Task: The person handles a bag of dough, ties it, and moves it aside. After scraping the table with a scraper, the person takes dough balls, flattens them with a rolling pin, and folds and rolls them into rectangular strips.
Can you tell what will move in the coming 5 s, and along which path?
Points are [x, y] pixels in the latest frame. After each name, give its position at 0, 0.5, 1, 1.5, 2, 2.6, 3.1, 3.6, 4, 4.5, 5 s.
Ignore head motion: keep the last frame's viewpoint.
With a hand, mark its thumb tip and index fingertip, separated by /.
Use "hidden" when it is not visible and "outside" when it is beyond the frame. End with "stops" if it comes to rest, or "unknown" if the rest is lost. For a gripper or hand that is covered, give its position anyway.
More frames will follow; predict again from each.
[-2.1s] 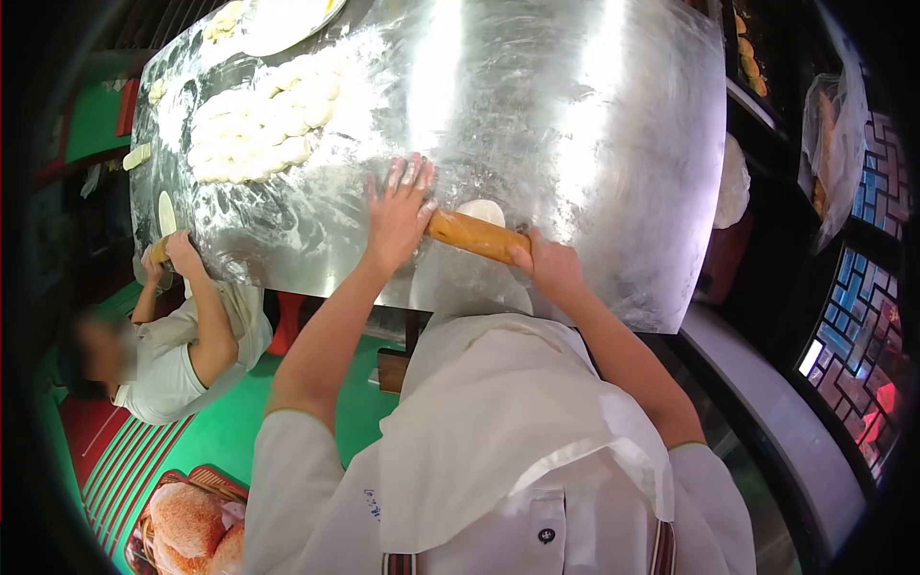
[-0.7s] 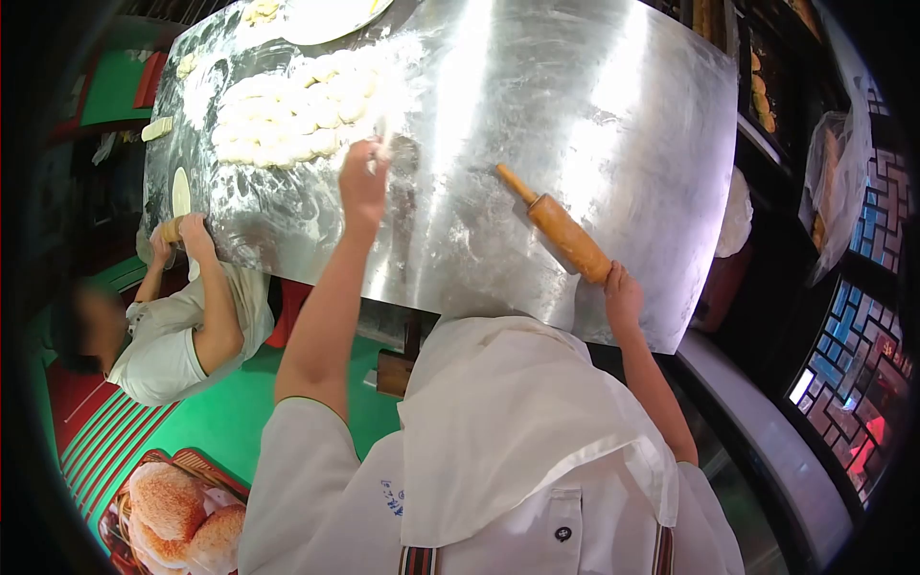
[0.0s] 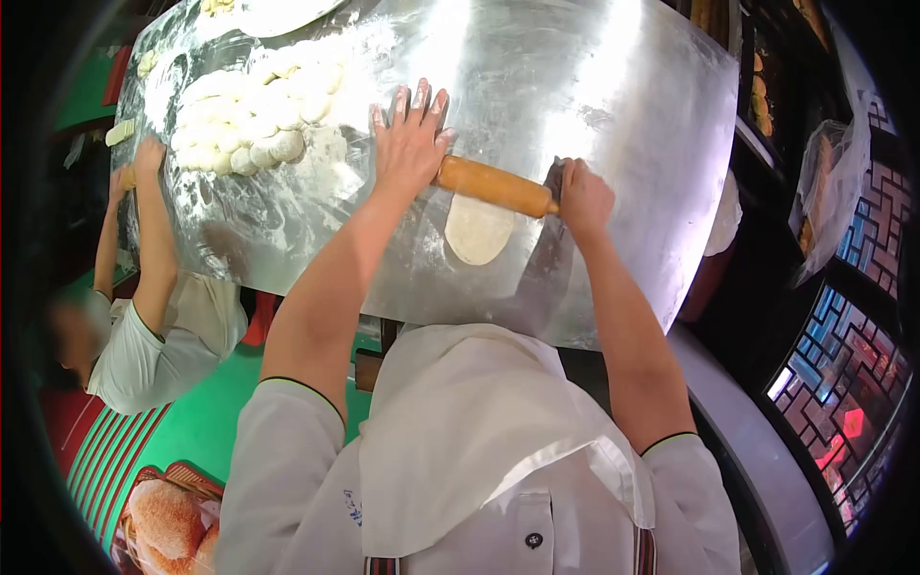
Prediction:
wooden rolling pin: [494, 187] [493, 172] [487, 261] [548, 256] [549, 248] [509, 251] [500, 136] [483, 264] [514, 122] [508, 214] [549, 232]
piece of white dough: [480, 220] [480, 220] [487, 218] [298, 217] [358, 224] [490, 193] [490, 193] [490, 193] [490, 193] [493, 188] [369, 81]
left hand: [443, 150]/[441, 112] [436, 133]/[437, 101] [479, 204]/[475, 177] [277, 226]/[270, 224] [371, 272]/[367, 263] [423, 226]/[422, 221] [444, 89]/[430, 107] [425, 249]/[422, 254] [459, 77]/[443, 96] [494, 139]/[482, 128] [360, 122]/[354, 121]
right hand: [560, 179]/[566, 191] [565, 153]/[570, 169] [542, 257]/[548, 265] [588, 282]/[585, 284] [593, 276]/[587, 279] [566, 261]/[568, 266] [572, 101]/[581, 121] [542, 250]/[548, 259] [586, 93]/[591, 112] [568, 206]/[569, 216] [599, 260]/[592, 268]

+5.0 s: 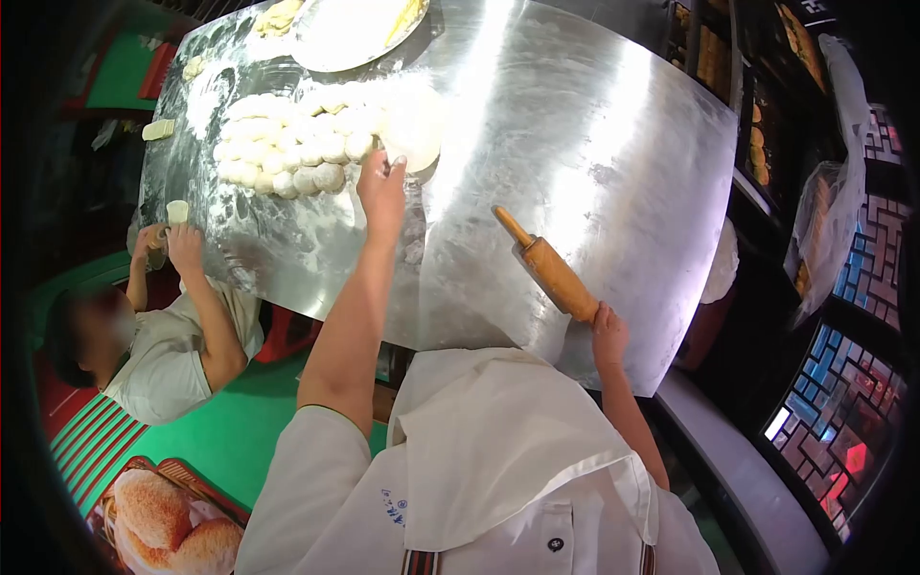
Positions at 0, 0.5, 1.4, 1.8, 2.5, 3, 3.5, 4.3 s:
wooden rolling pin: [559, 279] [550, 276] [503, 254] [519, 258] [533, 269] [514, 223] [499, 212] [520, 175]
piece of white dough: [410, 129] [507, 240] [513, 215] stops
left hand: [401, 166]/[395, 164] [494, 295]/[499, 285] [453, 224]/[448, 228] [466, 235]/[461, 242] [483, 252]/[479, 252] [468, 182]/[460, 188] [452, 173]/[445, 180] [470, 133]/[464, 138]
right hand: [603, 305]/[596, 312] [601, 300]/[598, 310] [563, 238]/[567, 250] [574, 248]/[578, 258] [589, 258]/[593, 266] [573, 215]/[576, 225] [556, 203]/[562, 218] [581, 150]/[587, 167]

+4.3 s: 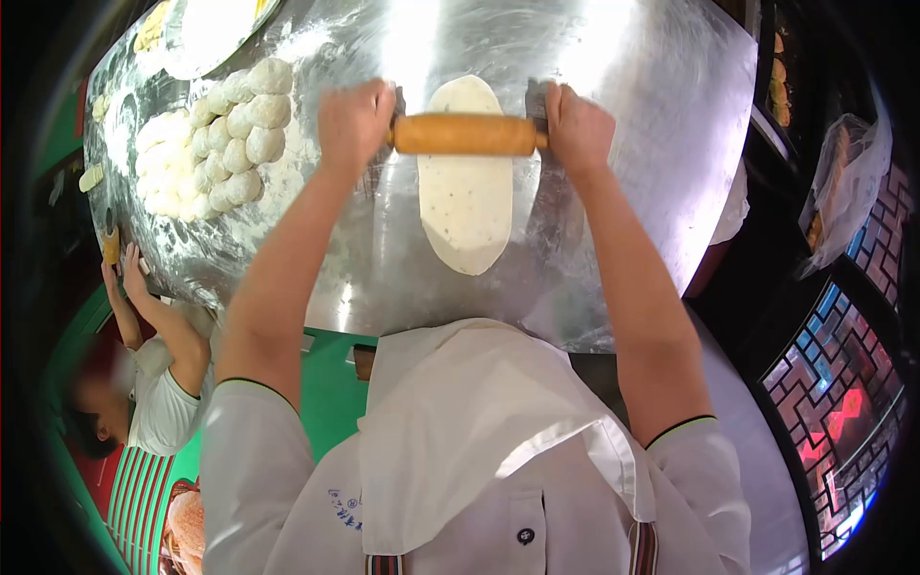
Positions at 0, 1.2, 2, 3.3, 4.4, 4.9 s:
wooden rolling pin: [464, 135] [595, 181] [585, 181] stops
piece of white dough: [466, 175] [466, 178] [475, 219] [470, 197] [469, 193] [481, 208]
left hand: [388, 94]/[384, 99] [460, 85]/[459, 76] [456, 221]/[461, 217] [455, 192]/[453, 185] [485, 260]/[503, 218] [480, 214]/[491, 196]
right hand: [548, 90]/[559, 109] [604, 233]/[590, 255] stops

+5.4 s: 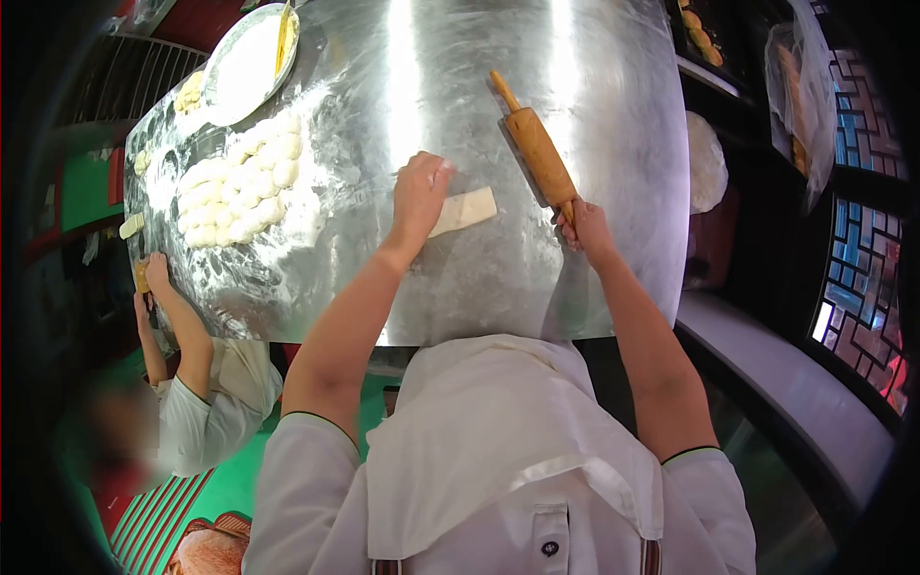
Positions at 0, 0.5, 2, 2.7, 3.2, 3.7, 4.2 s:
wooden rolling pin: [540, 157] [540, 158] [450, 219] [421, 213] [417, 180] [443, 278] [439, 222]
piece of white dough: [459, 211] [459, 217] [419, 232] stops
left hand: [462, 184]/[456, 175] [456, 227]/[439, 210] [349, 246]/[340, 225] [354, 208]/[354, 225] [348, 168]/[349, 192] [387, 272]/[384, 286] [372, 207]/[371, 220]
right hand: [574, 197]/[565, 223] [574, 198]/[565, 222] [511, 208]/[520, 217] [462, 168]/[480, 174] [458, 122]/[477, 135] [493, 240]/[505, 251] [487, 176]/[501, 189]

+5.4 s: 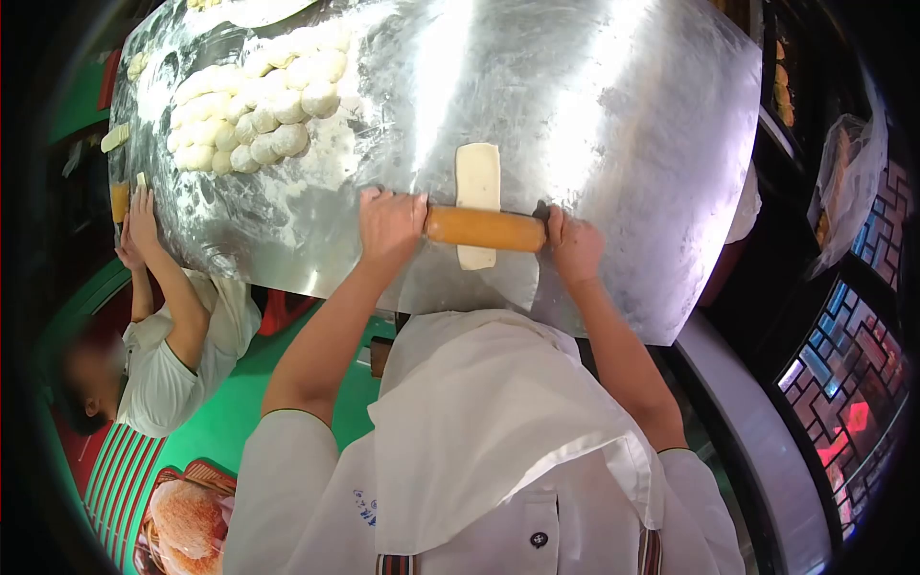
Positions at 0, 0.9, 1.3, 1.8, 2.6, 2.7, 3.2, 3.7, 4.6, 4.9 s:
wooden rolling pin: [486, 229] [487, 225] [482, 280] [488, 184] [552, 75] stops
piece of white dough: [477, 203] [477, 203] [477, 203] [477, 203] [481, 196] [481, 202] [500, 210] [571, 285] [662, 276] [679, 289]
left hand: [422, 204]/[416, 213] [424, 209]/[417, 213] [424, 277]/[420, 277] [424, 141]/[415, 153] [491, 142]/[503, 102] [485, 151]/[493, 123] [439, 191]/[441, 181] [539, 253]/[548, 245] [673, 260]/[680, 247] [660, 277]/[666, 267]
right hand: [550, 212]/[555, 225] [552, 214]/[554, 223] [544, 266]/[548, 276] [554, 175]/[560, 191] [619, 136]/[624, 130] [588, 162]/[598, 149] [544, 266]/[549, 253] [609, 310]/[613, 305] [650, 334]/[637, 335] [672, 318]/[692, 304]

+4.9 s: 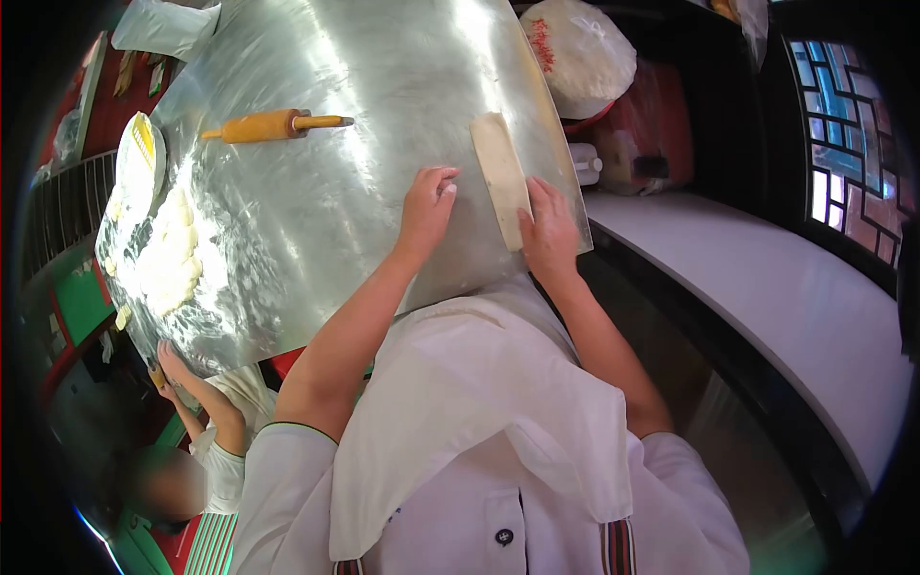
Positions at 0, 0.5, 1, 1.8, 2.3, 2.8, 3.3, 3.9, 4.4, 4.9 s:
wooden rolling pin: [263, 126] [263, 126] [263, 126] [263, 126] [263, 127] [313, 146] [319, 141] [310, 180] [299, 193] [268, 235]
piece of white dough: [503, 181] [503, 183] [503, 183] [498, 187] [437, 182] stops
small white dough ball: hidden hidden hidden hidden hidden [233, 257] [240, 268] [282, 266] [280, 262] [278, 259]
left hand: [451, 188]/[456, 172] [394, 218]/[400, 209] [463, 135]/[469, 121] [457, 189]/[459, 176] [245, 294]/[232, 285] [227, 272]/[212, 259] [239, 275]/[225, 265] [289, 262]/[270, 246] [282, 243]/[257, 218] [228, 247]/[215, 226]
right hand: [520, 218]/[530, 186] [480, 181]/[478, 133] [502, 115]/[480, 115] [525, 181]/[518, 157] [303, 139]/[307, 120] [354, 184]/[364, 181] [360, 179]/[371, 169] [356, 206]/[365, 193] [325, 215]/[347, 193] [281, 199]/[303, 197]

